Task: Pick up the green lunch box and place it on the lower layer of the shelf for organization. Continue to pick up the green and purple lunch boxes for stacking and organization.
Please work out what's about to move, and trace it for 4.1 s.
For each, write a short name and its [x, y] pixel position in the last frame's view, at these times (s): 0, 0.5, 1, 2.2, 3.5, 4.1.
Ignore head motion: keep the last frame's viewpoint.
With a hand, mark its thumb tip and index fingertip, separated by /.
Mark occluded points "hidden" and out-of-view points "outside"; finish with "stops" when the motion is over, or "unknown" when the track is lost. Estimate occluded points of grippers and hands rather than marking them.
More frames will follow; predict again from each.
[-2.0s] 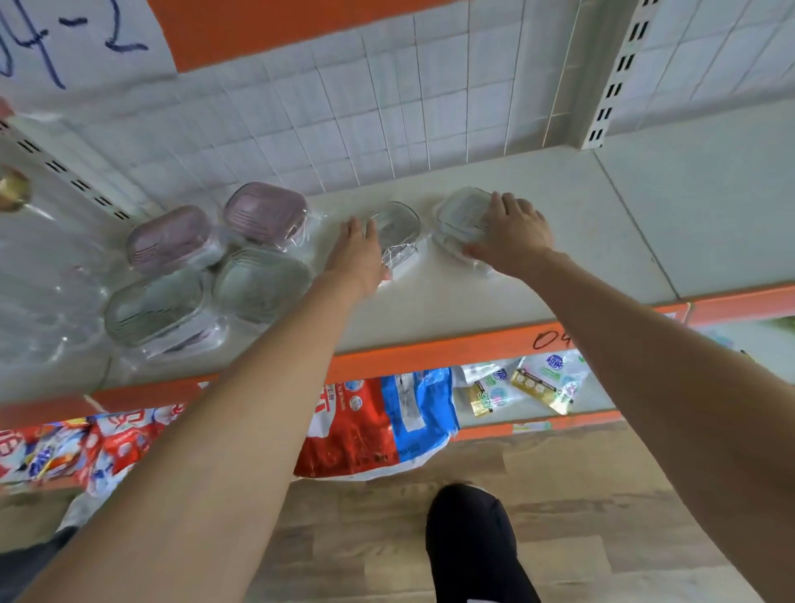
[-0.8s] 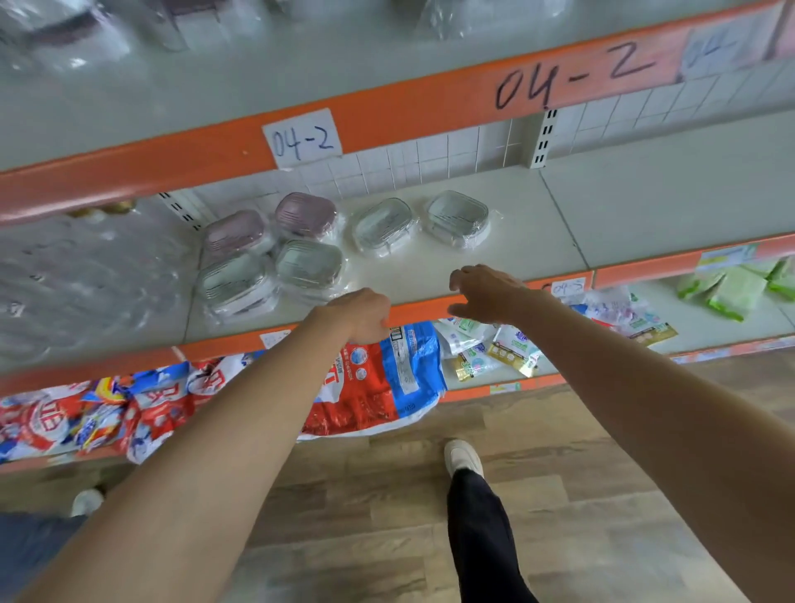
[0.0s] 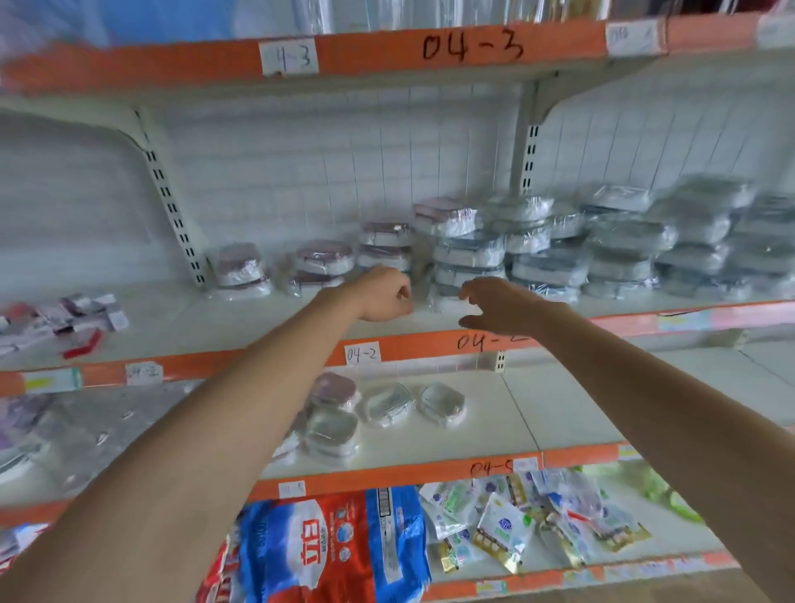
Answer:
blue lunch box: [470, 250] [470, 250] [470, 250] [415, 249] [386, 456] [400, 434]
purple lunch box: [445, 216] [445, 216] [440, 215] [470, 204] [453, 450] [440, 430]
left hand: [410, 304]/[407, 301] [419, 231]/[410, 228] [399, 218]/[390, 217] [417, 273]/[398, 228] [392, 482]/[359, 439] [404, 454]/[386, 416]
right hand: [458, 318]/[458, 293] [455, 215]/[467, 196] [421, 226]/[447, 196] [457, 226]/[475, 181] [446, 473]/[468, 428] [437, 445]/[450, 409]

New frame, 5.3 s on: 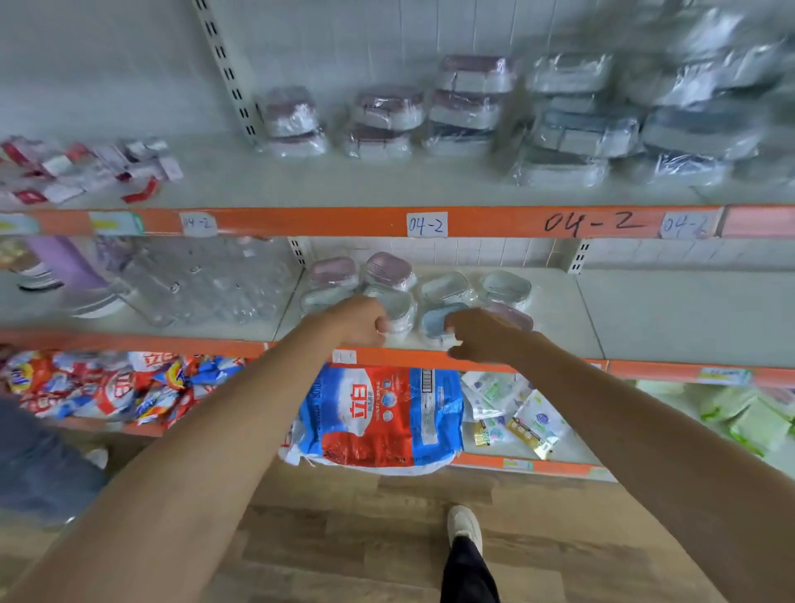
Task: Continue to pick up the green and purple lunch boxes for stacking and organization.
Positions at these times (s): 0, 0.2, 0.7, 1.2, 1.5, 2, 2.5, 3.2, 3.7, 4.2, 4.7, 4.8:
purple lunch box: [288, 111] [288, 111] [288, 111] [292, 109] [298, 116] [276, 100] [294, 155] [340, 304] [417, 355] [452, 277] stops
purple lunch box: [389, 108] [389, 108] [389, 108] [377, 106] [387, 112] [372, 108] [381, 146] [443, 299] [492, 364] [509, 284] [503, 275] [503, 275]
left hand: [380, 339]/[382, 334] [348, 291]/[348, 300] [310, 137]/[303, 142] [292, 90]/[262, 97] [315, 84]/[291, 93] [301, 101]/[253, 81] [322, 164]/[271, 137] [358, 339]/[316, 275] [426, 379]/[400, 326] [463, 292]/[440, 267] [463, 287]/[444, 262] [460, 284]/[447, 263]
right hand: [448, 346]/[445, 325] [431, 296]/[427, 273] [395, 134]/[392, 111] [356, 112]/[370, 80] [361, 121]/[387, 86] [359, 124]/[373, 86] [379, 176]/[383, 127] [431, 340]/[451, 264] [478, 391]/[507, 337] [493, 297]/[523, 271] [488, 291]/[514, 256] [489, 291]/[512, 256]

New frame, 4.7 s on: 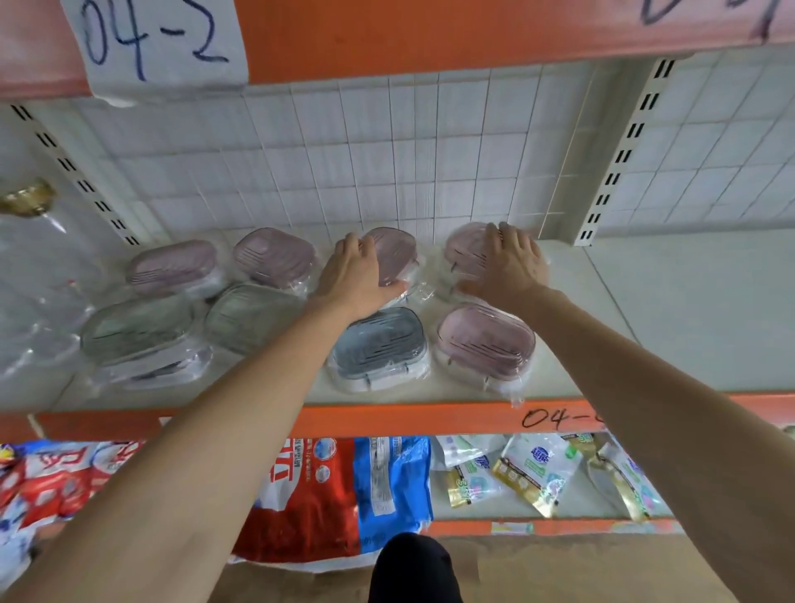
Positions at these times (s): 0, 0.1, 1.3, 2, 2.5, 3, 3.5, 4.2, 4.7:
purple lunch box: [389, 256] [388, 256] [367, 248] stops
purple lunch box: [475, 252] [475, 252] [499, 243] stops

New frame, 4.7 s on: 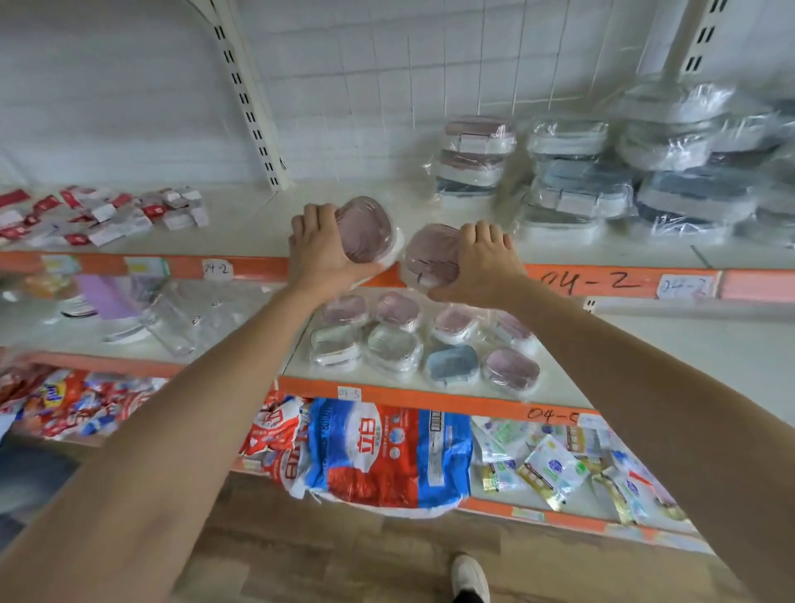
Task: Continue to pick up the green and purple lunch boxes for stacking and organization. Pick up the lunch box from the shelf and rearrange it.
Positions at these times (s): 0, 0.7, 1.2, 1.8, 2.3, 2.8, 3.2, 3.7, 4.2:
purple lunch box: [365, 231] [441, 385] [466, 352] [464, 349] [457, 353] stops
purple lunch box: [435, 257] [529, 400] [512, 354] stops
left hand: [384, 267]/[336, 215] [444, 418]/[423, 363] [473, 372]/[453, 333] [467, 374]/[458, 340] [419, 409]/[404, 400] [399, 273]/[400, 272] [473, 209]/[467, 194] [499, 133]/[496, 112] [505, 153]/[497, 109]
right hand: [424, 292]/[462, 238] [515, 423]/[555, 387] [502, 367]/[531, 336] [496, 375]/[516, 342] [483, 406]/[492, 381] [504, 303]/[506, 265] [558, 191]/[583, 150] [546, 219]/[577, 167] [545, 214]/[577, 159]

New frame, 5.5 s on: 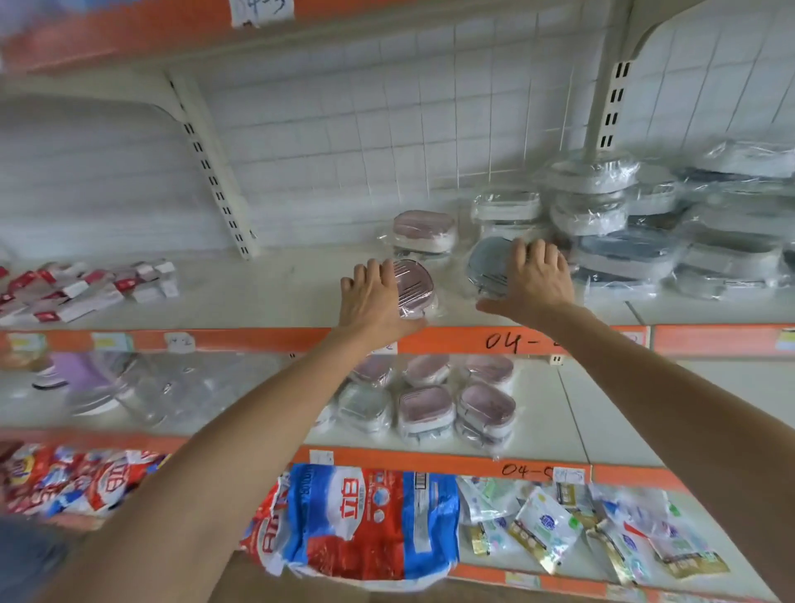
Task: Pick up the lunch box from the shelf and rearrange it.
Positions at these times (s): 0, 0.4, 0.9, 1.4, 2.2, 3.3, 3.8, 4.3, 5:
purple lunch box: [406, 290] [358, 443] [394, 433] [425, 363] stops
blue lunch box: [497, 266] [512, 443] [491, 462] [482, 371] [476, 362] [488, 360] stops
purple lunch box: [425, 230] [425, 230] [425, 230] [425, 230] [425, 230] [425, 230] [425, 230] [429, 233] [425, 249]
left hand: [428, 320]/[388, 262] [390, 501]/[329, 407] [417, 482]/[378, 406] [443, 387]/[413, 352] [454, 375]/[445, 350] [431, 381]/[426, 374] [432, 253]/[424, 225] [428, 252]/[428, 208] [431, 275]/[415, 231]
right hand: [475, 306]/[520, 243] [492, 503]/[533, 395] [479, 506]/[496, 423] [472, 392]/[493, 354] [461, 376]/[476, 346] [482, 407]/[483, 365] [478, 293]/[490, 246] [479, 300]/[491, 253] [476, 300]/[494, 254]

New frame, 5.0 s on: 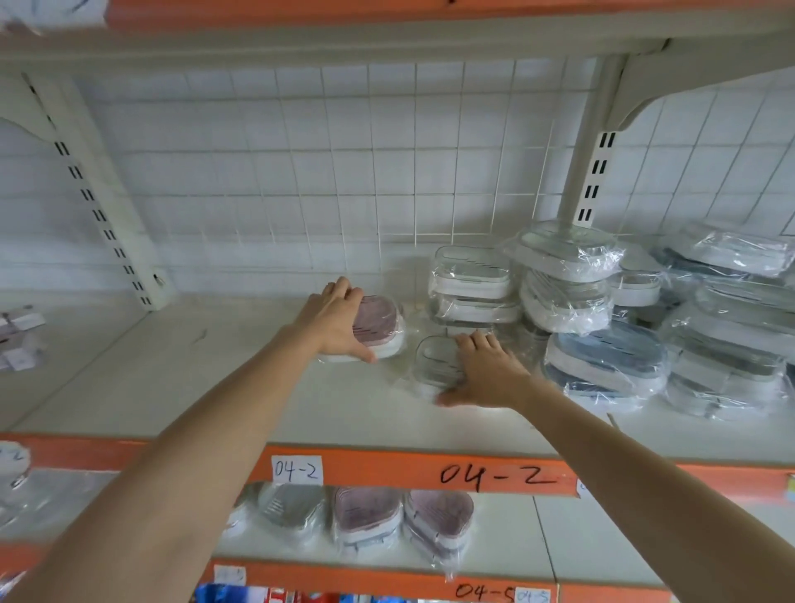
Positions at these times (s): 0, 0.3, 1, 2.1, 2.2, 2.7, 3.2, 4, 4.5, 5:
purple lunch box: [371, 324] [337, 363] outside [376, 495] [378, 492] [380, 489] [380, 493] [364, 513] stops
green lunch box: [446, 362] [438, 379] outside [436, 499] [435, 494] [433, 490] [435, 496] [444, 516] stops
left hand: [377, 361]/[361, 299] [347, 408]/[318, 334] outside/[269, 557] [387, 520]/[358, 478] [388, 517]/[360, 474] [392, 512]/[360, 465] [381, 516]/[364, 475] outside [353, 439]/[328, 443] [391, 330]/[377, 299]
right hand: [431, 401]/[455, 336] [417, 418]/[456, 353] outside/[458, 582] [426, 519]/[457, 468] [426, 515]/[458, 463] [424, 511]/[456, 459] [428, 524]/[449, 472] outside/[453, 590] [467, 476]/[476, 409] [452, 292]/[464, 244]

